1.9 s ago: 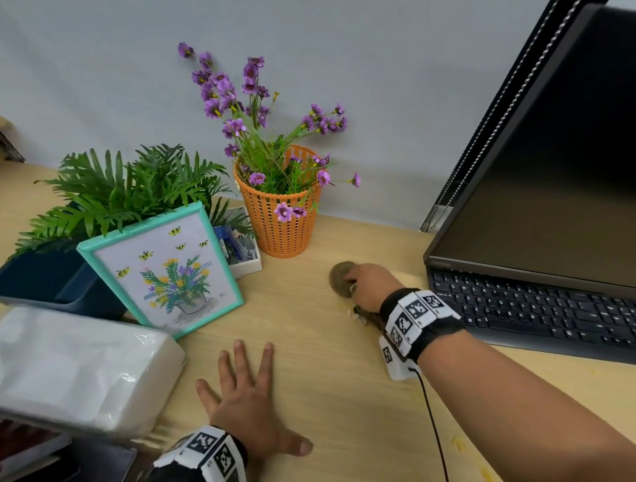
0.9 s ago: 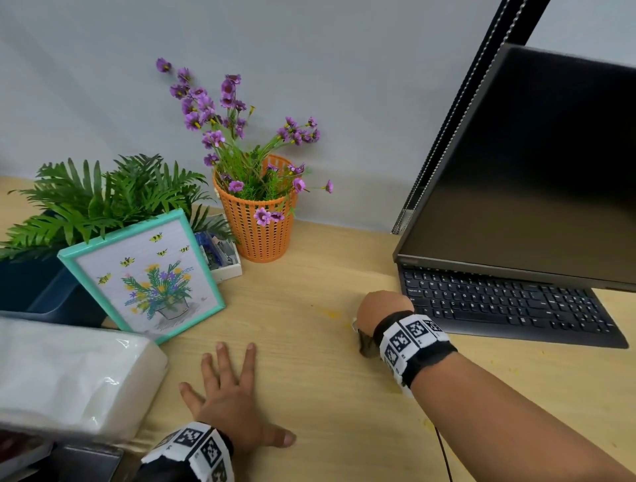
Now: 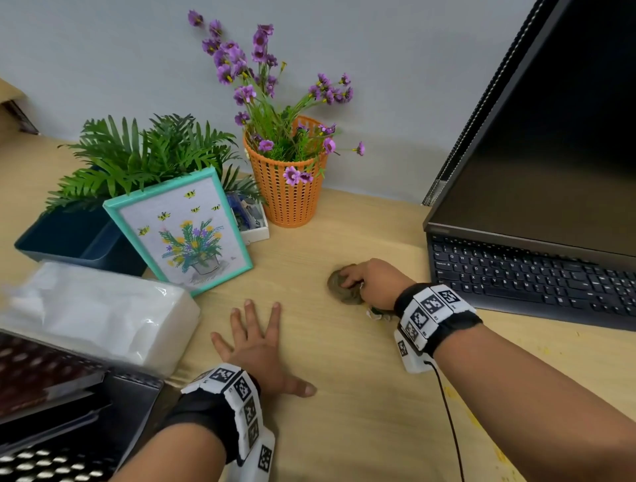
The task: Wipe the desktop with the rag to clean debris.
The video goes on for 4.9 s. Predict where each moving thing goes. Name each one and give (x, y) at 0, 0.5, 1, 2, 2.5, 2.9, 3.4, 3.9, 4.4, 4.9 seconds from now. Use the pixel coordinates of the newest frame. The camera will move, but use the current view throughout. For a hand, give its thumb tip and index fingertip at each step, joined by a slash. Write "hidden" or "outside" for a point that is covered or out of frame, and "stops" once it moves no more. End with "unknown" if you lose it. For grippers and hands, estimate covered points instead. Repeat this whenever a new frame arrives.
olive-brown rag: (344, 285) (369, 282) (357, 320) (346, 332) (395, 322) (398, 302) (475, 351) (459, 376) (364, 409) (280, 433)
left hand: (311, 393)/(274, 302) (313, 392)/(274, 301) (314, 391)/(273, 301) (315, 388)/(273, 298) (317, 389)/(274, 298) (315, 389)/(274, 300) (316, 388)/(273, 299) (314, 385)/(277, 299) (287, 374)/(298, 346) (265, 344)/(272, 329)
right hand: (368, 289)/(340, 286) (387, 287)/(368, 280) (369, 338)/(351, 319) (345, 361)/(359, 332) (399, 353)/(398, 327) (385, 340)/(394, 308) (457, 367)/(476, 356) (454, 400)/(469, 376) (386, 437)/(362, 398) (302, 469)/(292, 439)

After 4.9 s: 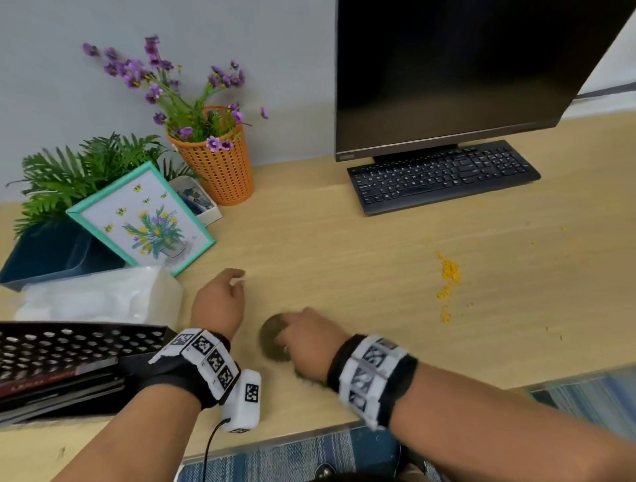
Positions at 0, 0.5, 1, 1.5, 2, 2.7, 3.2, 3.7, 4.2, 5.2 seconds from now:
olive-brown rag: (274, 337) (355, 254) (416, 260) (429, 291) (397, 321) (450, 319) (521, 276) (410, 264) (457, 231) (403, 230)
left hand: (241, 281)/(244, 272) (309, 295)/(294, 267) (329, 320)/(312, 268) (328, 324)/(308, 269) (329, 319)/(309, 262) (328, 320)/(307, 261) (328, 323)/(308, 265) (328, 326)/(309, 267) (327, 325)/(311, 266) (331, 327)/(312, 259)
right hand: (298, 351)/(286, 340) (359, 287)/(366, 253) (423, 278)/(428, 265) (446, 314)/(427, 293) (418, 340)/(402, 325) (468, 334)/(453, 314) (547, 297)/(530, 280) (425, 276)/(413, 265) (463, 242)/(471, 233) (407, 235)/(397, 233)

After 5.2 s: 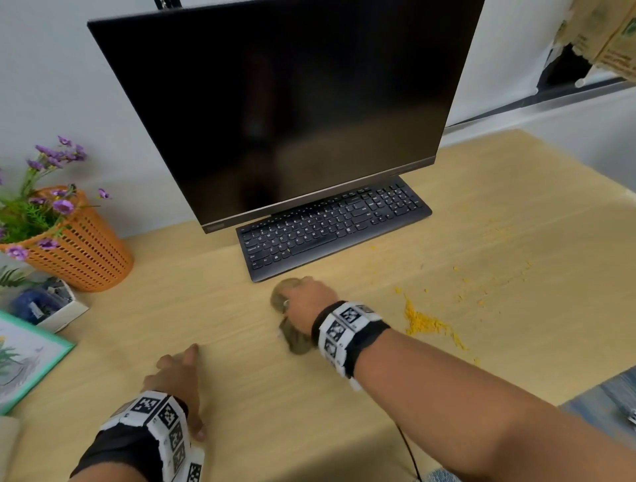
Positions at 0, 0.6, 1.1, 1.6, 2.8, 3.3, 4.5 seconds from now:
olive-brown rag: (286, 301) (336, 277) (383, 266) (397, 262) (394, 295) (510, 283) (613, 220)
left hand: (208, 438)/(194, 347) (203, 436)/(191, 344) (307, 338)/(271, 298) (310, 340)/(275, 295) (313, 338)/(276, 290) (346, 300)/(333, 268) (373, 281)/(348, 253)
right hand: (289, 308)/(283, 305) (345, 278)/(340, 260) (388, 259)/(390, 254) (399, 262)/(409, 249) (407, 302)/(397, 283) (525, 274)/(518, 261) (625, 227)/(631, 220)

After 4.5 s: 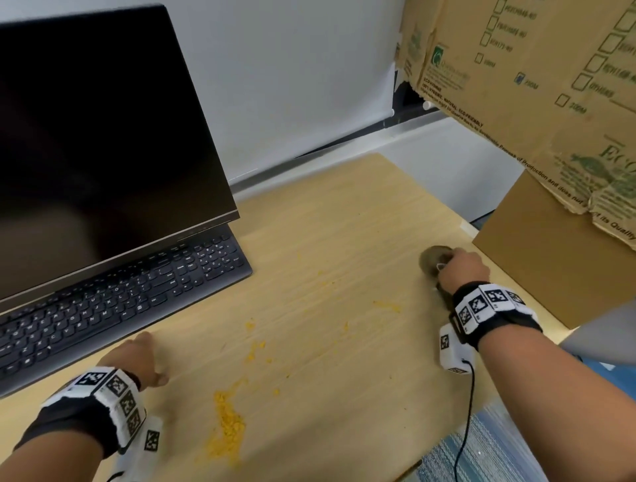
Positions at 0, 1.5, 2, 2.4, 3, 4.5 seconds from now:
olive-brown rag: (435, 263) (400, 293) (372, 263) (412, 222) (404, 207) (313, 221)
left hand: (173, 368)/(149, 333) (187, 366)/(158, 342) (179, 372)/(158, 338) (173, 372)/(161, 329) (159, 358)/(172, 312) (158, 342)/(174, 308)
right hand: (442, 273)/(452, 262) (414, 298)/(408, 279) (381, 270)/(384, 257) (418, 225)/(428, 228) (408, 210)/(418, 210) (327, 219)/(315, 213)

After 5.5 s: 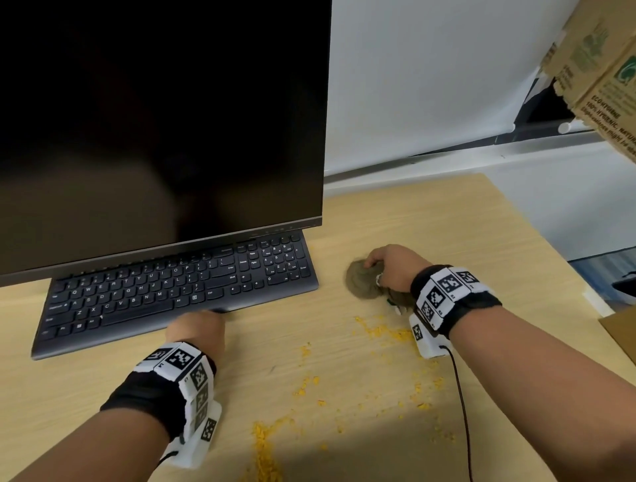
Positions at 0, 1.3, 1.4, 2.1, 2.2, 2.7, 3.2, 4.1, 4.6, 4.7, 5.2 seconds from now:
olive-brown rag: (365, 279) (323, 304) (324, 319) (397, 291) (423, 299) (375, 332) (340, 372) (440, 469) outside outside (375, 388)
left hand: (203, 347)/(206, 331) (210, 382)/(200, 334) (214, 382)/(203, 327) (207, 385)/(202, 337) (207, 385)/(201, 337) (203, 395)/(202, 344) (199, 402)/(202, 350) stops
right hand: (385, 278)/(365, 269) (349, 296)/(309, 291) (350, 308)/(309, 308) (418, 291)/(395, 280) (445, 303)/(428, 286) (399, 335)/(378, 317) (364, 355)/(325, 359) (459, 447)/(431, 473) outside outside (398, 384)/(363, 369)

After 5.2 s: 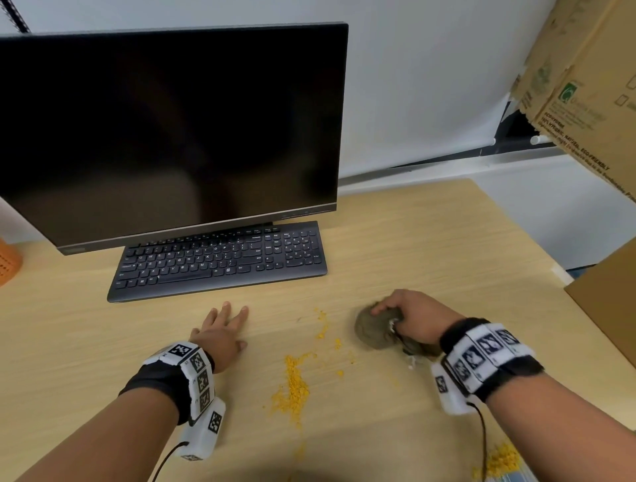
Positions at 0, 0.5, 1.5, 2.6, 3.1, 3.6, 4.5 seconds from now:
olive-brown rag: (379, 327) (321, 314) (366, 342) (271, 337) (282, 375) (285, 431) (349, 426)
right hand: (397, 323)/(370, 314) (343, 307)/(316, 299) (385, 332)/(358, 324) (295, 332)/(270, 321) (289, 357)/(267, 361) (294, 397)/(270, 425) (344, 405)/(334, 430)

